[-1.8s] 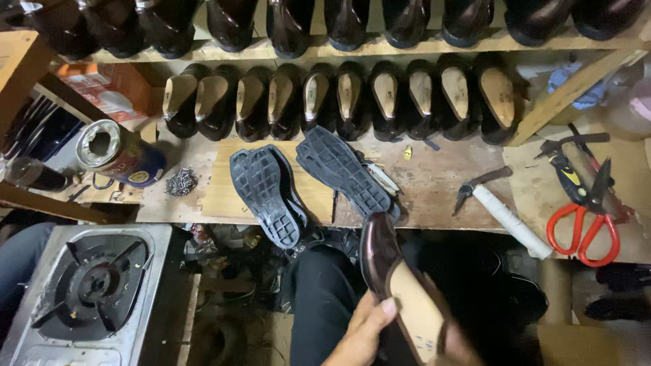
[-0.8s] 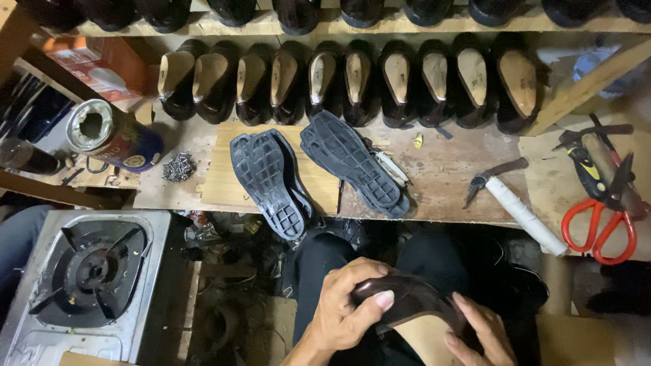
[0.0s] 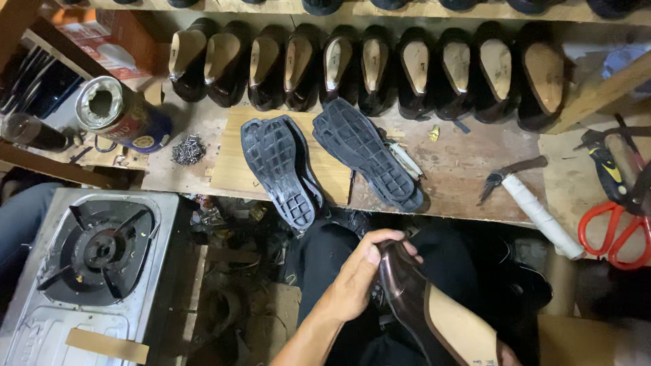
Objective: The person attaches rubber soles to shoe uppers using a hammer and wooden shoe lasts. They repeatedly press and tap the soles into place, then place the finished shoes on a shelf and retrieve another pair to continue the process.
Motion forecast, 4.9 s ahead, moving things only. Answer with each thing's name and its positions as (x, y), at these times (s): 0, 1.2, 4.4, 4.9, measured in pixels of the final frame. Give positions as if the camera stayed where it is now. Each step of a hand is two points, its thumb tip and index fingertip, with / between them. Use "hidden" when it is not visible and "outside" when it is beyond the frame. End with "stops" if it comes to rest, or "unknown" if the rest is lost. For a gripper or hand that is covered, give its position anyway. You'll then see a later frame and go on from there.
glossy brown shoe on wooden last with black sole: (432, 310) (424, 285) outside hidden
left hand: (373, 250)/(401, 236) (356, 217)/(380, 217) unknown
right hand: (449, 346)/(445, 305) (486, 310)/(432, 282) unknown

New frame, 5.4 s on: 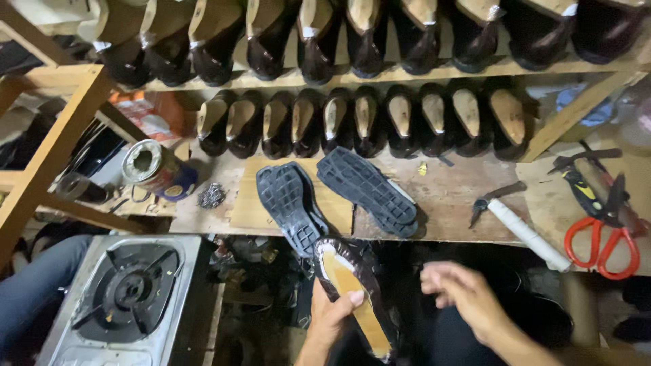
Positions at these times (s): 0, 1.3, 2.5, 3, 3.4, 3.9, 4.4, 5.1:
glossy brown shoe upper on wooden last: (353, 295) (356, 314) (341, 331) (350, 329) (341, 330) (338, 336) (332, 336) (375, 329)
black rubber sole: (288, 206) (288, 206) (288, 206) (288, 206) (288, 206) (288, 206) (288, 206) (360, 192)
left hand: (357, 296)/(350, 261) (371, 321)/(355, 282) (341, 321)/(330, 292) (353, 323)/(338, 291) (335, 314)/(329, 291) (328, 302)/(328, 305) (312, 297)/(315, 291) (348, 288)/(347, 270)
right hand: (429, 275)/(419, 270) (356, 268)/(349, 260) (343, 293)/(333, 279) (349, 294)/(344, 282) (349, 292)/(331, 285) (345, 307)/(331, 291) (317, 257)/(313, 244) (382, 209)/(379, 176)

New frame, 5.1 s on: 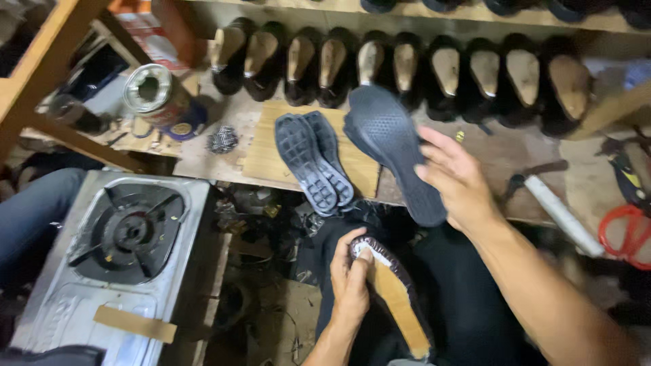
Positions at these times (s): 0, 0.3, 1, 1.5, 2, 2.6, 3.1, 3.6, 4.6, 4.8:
glossy brown shoe upper on wooden last: (392, 295) (435, 308) (431, 312) (434, 316) (438, 320) (437, 320) (436, 318) (429, 316) (437, 322) (438, 322)
black rubber sole: (397, 153) (503, 267) (483, 318) (464, 286) (464, 286) (464, 286) (464, 286) (476, 299) (458, 336) (459, 339)
left hand: (367, 252)/(366, 234) (409, 260)/(406, 240) (408, 263)/(407, 243) (413, 265)/(414, 246) (417, 269)/(416, 251) (417, 273)/(415, 256) (414, 269)/(412, 254) (398, 264)/(396, 248) (411, 281)/(431, 268) (416, 288)/(434, 271)
right hand: (417, 174)/(418, 138) (507, 275)/(494, 252) (467, 310)/(473, 292) (459, 312)/(456, 311) (461, 315)/(461, 311) (461, 317)/(460, 312) (456, 318)/(456, 306) (474, 312)/(476, 296) (468, 343)/(456, 333) (469, 344)/(456, 336)

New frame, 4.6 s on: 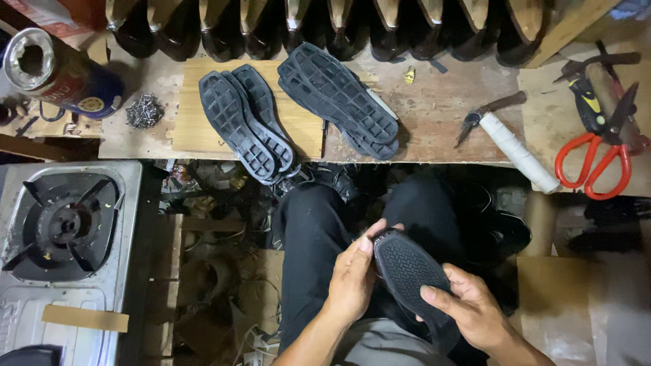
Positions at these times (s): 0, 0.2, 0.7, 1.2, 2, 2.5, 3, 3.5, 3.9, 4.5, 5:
glossy brown shoe upper on wooden last: (392, 277) (391, 277) (393, 292) (383, 289) (378, 298) (383, 306) (385, 305) (385, 306) (391, 249) (385, 245) (385, 235)
black rubber sole: (417, 287) (418, 289) (411, 305) (388, 314) (380, 321) (372, 326) (371, 323) (380, 325) (392, 279) (387, 280) (386, 270)
left hand: (363, 240)/(386, 223) (367, 246)/(388, 226) (367, 273)/(373, 249) (349, 284)/(352, 271) (352, 295)/(354, 285) (345, 310)/(347, 292) (350, 309)/(353, 292) (369, 315)/(358, 303) (363, 291)/(352, 279) (377, 259)/(369, 234) (380, 235)/(369, 229)
right hand: (426, 292)/(415, 283) (426, 292)/(416, 286) (415, 320)/(408, 307) (391, 328)/(392, 316) (383, 327)/(388, 321) (409, 348)/(417, 342) (405, 326)/(408, 323) (399, 321)/(408, 321) (424, 281)/(424, 243) (400, 259)/(404, 244) (397, 254)/(402, 243)

